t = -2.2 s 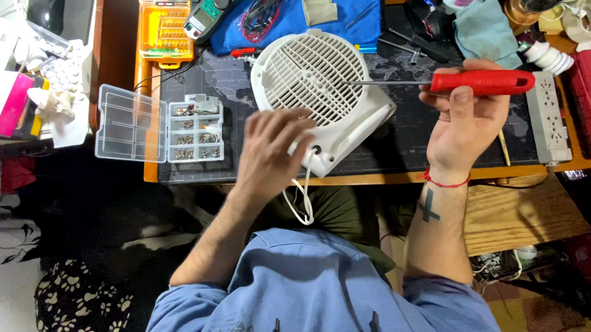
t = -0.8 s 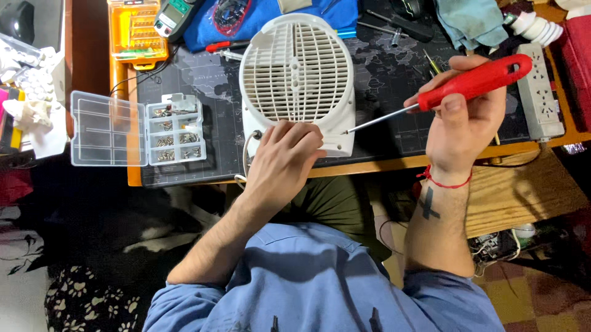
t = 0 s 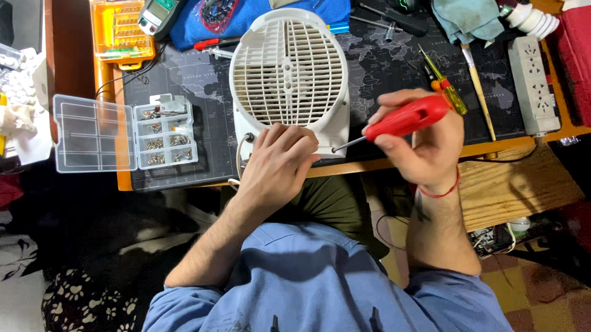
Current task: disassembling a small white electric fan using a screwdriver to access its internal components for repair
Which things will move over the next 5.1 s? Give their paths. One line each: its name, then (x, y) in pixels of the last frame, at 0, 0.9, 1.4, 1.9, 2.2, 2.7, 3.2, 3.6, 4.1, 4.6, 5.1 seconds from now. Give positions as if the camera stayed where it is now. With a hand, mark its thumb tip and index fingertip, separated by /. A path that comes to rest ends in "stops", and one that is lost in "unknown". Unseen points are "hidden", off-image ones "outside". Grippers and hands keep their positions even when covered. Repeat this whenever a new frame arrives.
small white electric fan: (290, 83) (281, 76) stops
large red-handled screwdriver: (392, 124) (331, 135) (324, 137) (330, 132) (332, 135) (332, 137) (330, 138) stops
left hand: (318, 156)/(311, 152) (308, 147)/(300, 147) (313, 144)/(306, 139) (315, 147)/(306, 140) (314, 146)/(304, 140) stops
right hand: (377, 136)/(384, 101) (331, 142)/(321, 122) (323, 146)/(319, 130) (322, 144)/(332, 125) (334, 142)/(333, 128) (324, 152)/(338, 143) (333, 146)/(332, 131) (331, 148)/(332, 132) (329, 147)/(340, 137) (325, 142)/(330, 131) (328, 149)/(335, 135)

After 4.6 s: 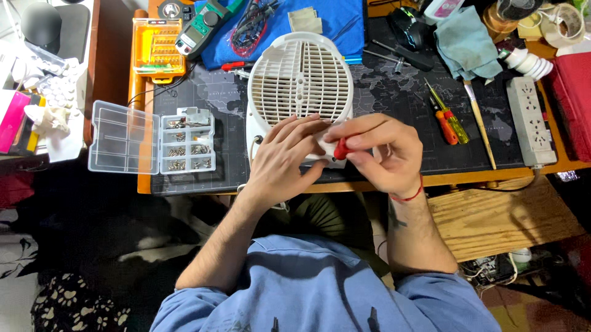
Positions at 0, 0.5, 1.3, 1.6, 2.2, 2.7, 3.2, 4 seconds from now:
right hand: (342, 154)/(348, 145) (345, 161)/(352, 149) (337, 157)/(356, 141) (331, 155)/(351, 136) (328, 162)/(344, 140) (338, 153)/(359, 132) (330, 162)/(347, 145) (335, 157)/(351, 138)

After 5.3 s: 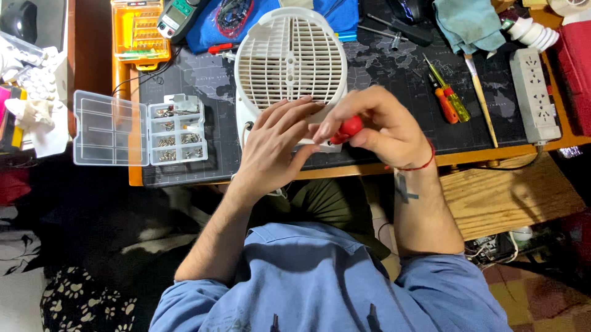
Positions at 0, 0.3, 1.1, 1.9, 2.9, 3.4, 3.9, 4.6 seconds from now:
left hand: (324, 146)/(305, 140) (323, 148)/(309, 136) (304, 145)/(315, 129) (303, 145)/(311, 131) (322, 139)/(314, 133) (322, 140)/(310, 138) stops
right hand: (347, 137)/(334, 114) (341, 134)/(327, 116) (344, 133)/(341, 105) (340, 137)/(337, 109) (346, 142)/(343, 123) (336, 143)/(341, 121) (335, 135)/(352, 116) (347, 129)/(337, 119)

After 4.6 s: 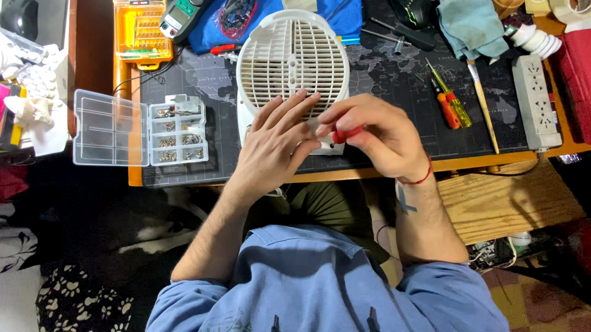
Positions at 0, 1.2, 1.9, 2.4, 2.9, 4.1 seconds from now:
right hand: (349, 135)/(339, 125) (342, 147)/(344, 124) (333, 136)/(337, 109) (361, 140)/(343, 130) (364, 142)/(341, 140) (337, 143)/(340, 124)

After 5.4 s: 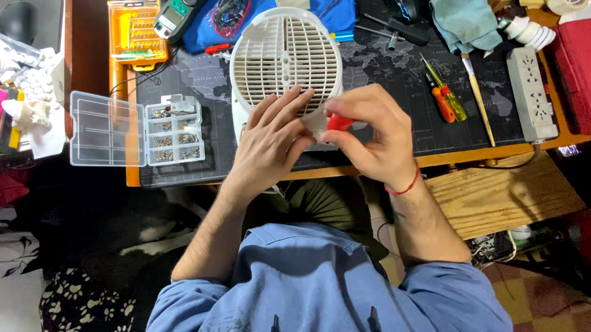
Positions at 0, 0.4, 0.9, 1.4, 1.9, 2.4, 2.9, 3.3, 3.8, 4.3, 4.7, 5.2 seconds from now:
large red-handled screwdriver: (337, 123) (335, 128) (332, 126) (394, 110) (380, 115) (377, 110) (334, 131) (333, 133) (333, 129) (341, 121) (411, 79) (410, 93)
left hand: (317, 140)/(303, 138) (318, 138)/(303, 136) (315, 141)/(306, 140) (312, 138)/(301, 140) (312, 136)/(302, 140) (311, 137)/(302, 140) (312, 137)/(310, 137) (309, 136)/(306, 138) (312, 135)/(317, 118) (313, 139)/(303, 138) (298, 140)/(332, 137) (327, 133)/(336, 134)
right hand: (316, 134)/(325, 102) (331, 132)/(326, 109) (318, 135)/(328, 107) (418, 126)/(448, 79) (396, 123)/(414, 78) (393, 115)/(411, 70) (342, 137)/(321, 120) (329, 137)/(323, 119) (328, 133)/(326, 117) (335, 130)/(331, 101) (431, 94)/(469, 67) (410, 106)/(433, 114)

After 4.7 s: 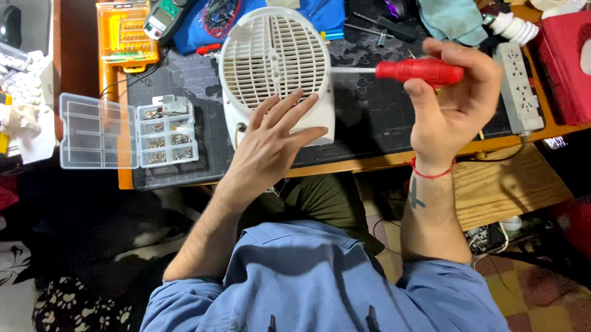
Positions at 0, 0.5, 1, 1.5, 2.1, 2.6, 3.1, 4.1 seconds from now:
small white electric fan: (277, 78) (281, 77) (274, 76) (266, 80) (244, 84) (247, 86) (267, 77) (282, 69)
large red-handled screwdriver: (397, 71) (402, 87) (389, 76) (376, 84) stops
left hand: (290, 136)/(323, 131) (318, 128)/(327, 129) (314, 123)/(342, 103) (244, 106)/(252, 90) (211, 109)/(186, 82) (220, 105)/(178, 76) (232, 111)/(154, 65) (210, 95)/(177, 60)
right hand: (416, 84)/(452, 57) (399, 100)/(421, 107) (388, 94)/(406, 94) (312, 127)/(332, 72) (324, 94)/(330, 66) (309, 78)/(324, 43) (331, 112)/(357, 55) (346, 109)/(367, 57)

